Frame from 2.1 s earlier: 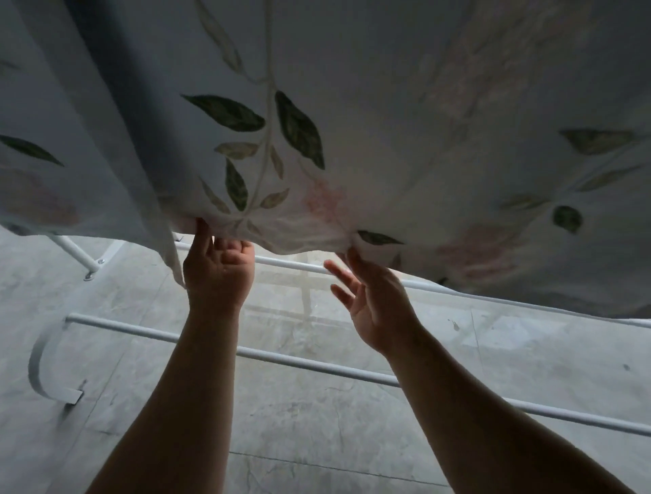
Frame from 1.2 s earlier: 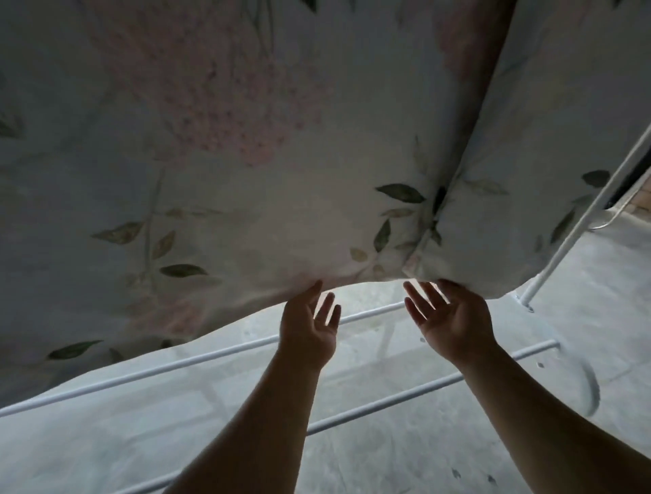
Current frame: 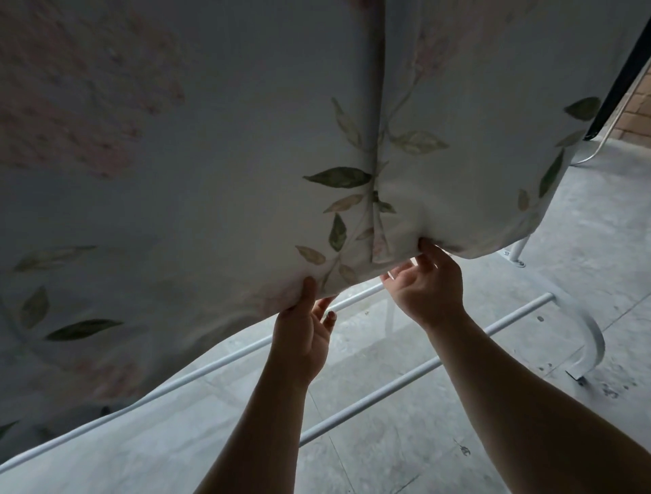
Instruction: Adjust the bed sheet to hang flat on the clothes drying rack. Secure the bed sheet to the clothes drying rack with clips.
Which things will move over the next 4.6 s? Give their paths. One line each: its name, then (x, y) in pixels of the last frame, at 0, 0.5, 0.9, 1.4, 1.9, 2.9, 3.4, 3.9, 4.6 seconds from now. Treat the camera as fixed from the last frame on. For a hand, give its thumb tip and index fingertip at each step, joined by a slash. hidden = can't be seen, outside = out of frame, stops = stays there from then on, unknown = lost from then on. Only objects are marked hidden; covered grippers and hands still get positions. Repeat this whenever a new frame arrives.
left hand: (317, 279)/(309, 269) (316, 274)/(304, 266) (230, 323)/(243, 322) unknown
right hand: (411, 242)/(403, 229) (405, 239)/(394, 234) (344, 271)/(325, 275) unknown

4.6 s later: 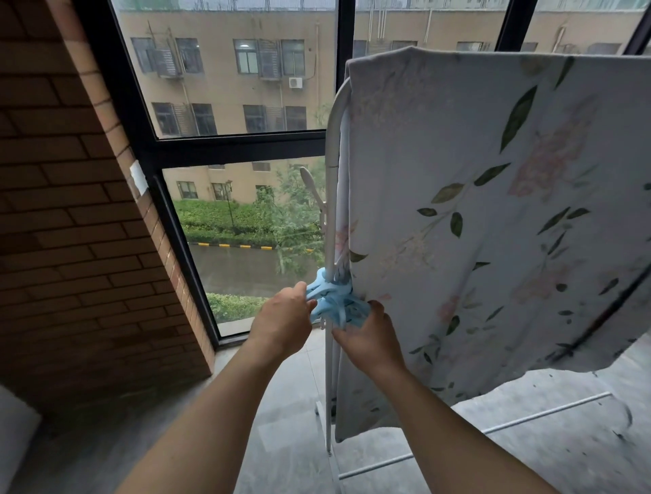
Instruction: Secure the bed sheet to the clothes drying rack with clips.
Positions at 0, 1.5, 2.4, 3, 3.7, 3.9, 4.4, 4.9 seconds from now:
white floral bed sheet: (509, 239) (509, 239) (509, 239) (562, 213) (520, 227) (514, 229) (520, 242) (520, 242)
large light blue plastic clip: (320, 291) (433, 180) (636, 86) outside (543, 44) (535, 41) (544, 30) (544, 30)
left hand: (311, 296)/(303, 298) (435, 181)/(419, 156) outside (521, 26)/(489, 47) (487, 37)/(454, 75) (495, 28)/(457, 70) (452, 115)/(446, 119) (340, 283)/(314, 277)
right hand: (327, 324)/(358, 306) (428, 209)/(394, 197) outside outside outside outside (534, 22)/(515, 46) (371, 250)/(389, 272)

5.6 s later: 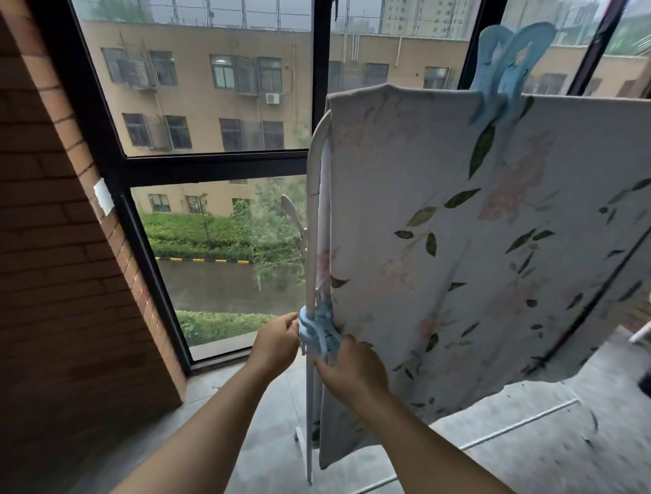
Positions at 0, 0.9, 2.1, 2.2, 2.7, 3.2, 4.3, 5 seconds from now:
white floral bed sheet: (488, 265) (488, 265) (488, 265) (488, 265) (488, 265) (488, 265) outside outside
large light blue plastic clip: (320, 331) (448, 309) outside outside outside outside outside outside
left hand: (296, 318)/(308, 316) (434, 276)/(426, 248) outside outside outside outside outside outside
right hand: (315, 351)/(336, 345) (471, 311)/(447, 278) outside outside outside outside outside outside

